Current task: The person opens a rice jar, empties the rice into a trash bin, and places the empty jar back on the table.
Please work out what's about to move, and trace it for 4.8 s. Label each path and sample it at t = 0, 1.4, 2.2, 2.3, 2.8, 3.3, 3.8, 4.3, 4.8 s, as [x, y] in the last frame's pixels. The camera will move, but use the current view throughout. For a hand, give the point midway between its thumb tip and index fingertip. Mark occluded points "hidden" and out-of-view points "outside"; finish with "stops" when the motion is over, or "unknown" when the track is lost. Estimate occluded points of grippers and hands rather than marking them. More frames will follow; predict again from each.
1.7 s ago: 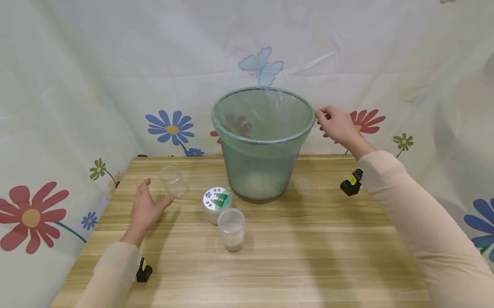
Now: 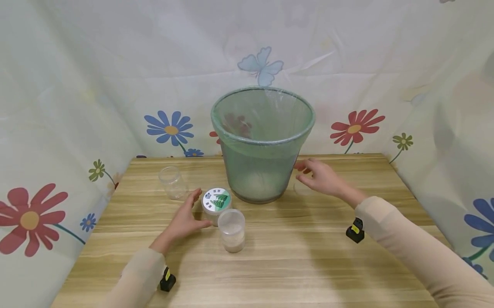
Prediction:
clear plastic rice jar: [217, 210] [215, 206] [204, 200] [202, 200] [199, 194] [202, 190] [224, 192] [243, 189] [249, 189]
jar lid with white and green label: [216, 199] [215, 196] [206, 190] [205, 190] [202, 184] [208, 180] [232, 183] [253, 182] [263, 184]
left hand: [211, 204] [220, 204] [207, 200] [206, 199] [201, 194] [207, 190] [226, 192] [244, 189] [253, 189]
right hand: [299, 172] [295, 183] [287, 191] [286, 192] [279, 196] [272, 199] [272, 189] [271, 180] [269, 176]

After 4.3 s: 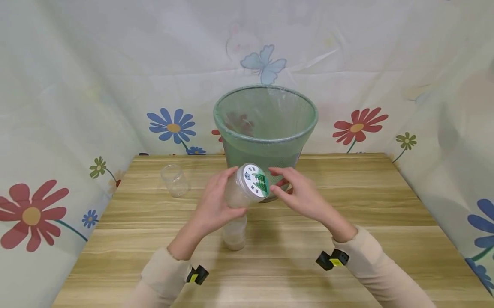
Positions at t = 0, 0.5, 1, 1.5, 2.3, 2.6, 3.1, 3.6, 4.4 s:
clear plastic rice jar: [245, 187] [252, 187] [257, 184] [259, 181] [262, 177] [262, 177] [261, 179] stops
jar lid with white and green label: [255, 181] [265, 183] [270, 178] [272, 174] [276, 171] [276, 172] [275, 176] stops
left hand: [246, 187] [255, 187] [259, 185] [261, 181] [266, 177] [265, 178] stops
right hand: [273, 179] [271, 175] [269, 172] [269, 170] [273, 169] [273, 170] [271, 175] [270, 181] [273, 173]

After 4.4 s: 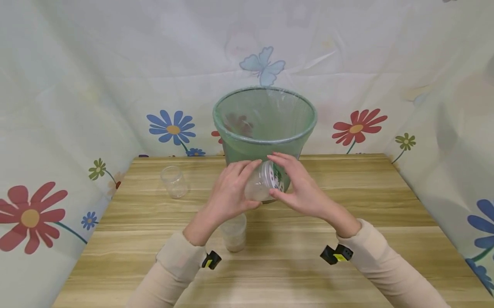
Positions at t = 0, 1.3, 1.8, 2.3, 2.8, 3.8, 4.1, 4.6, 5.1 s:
jar lid with white and green label: [275, 178] [276, 183] [275, 183] [275, 182] [275, 186] [276, 185] [277, 186] [277, 191] [277, 192]
right hand: [272, 174] [275, 184] [272, 184] [273, 178] [273, 186] [274, 178] [273, 182] [273, 190] [274, 193]

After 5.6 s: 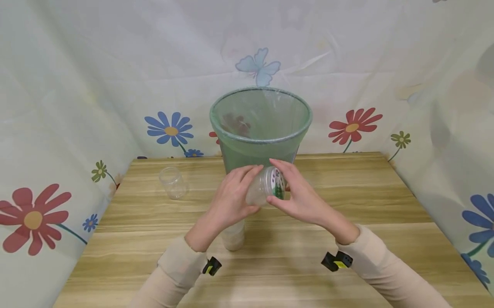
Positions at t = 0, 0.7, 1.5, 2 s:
clear plastic rice jar: [260, 187] [257, 186] [251, 184] [242, 183]
jar lid with white and green label: [276, 184] [275, 185] [277, 186] [285, 190]
left hand: [264, 187] [262, 187] [256, 184] [244, 183]
right hand: [271, 179] [269, 183] [273, 185] [279, 189]

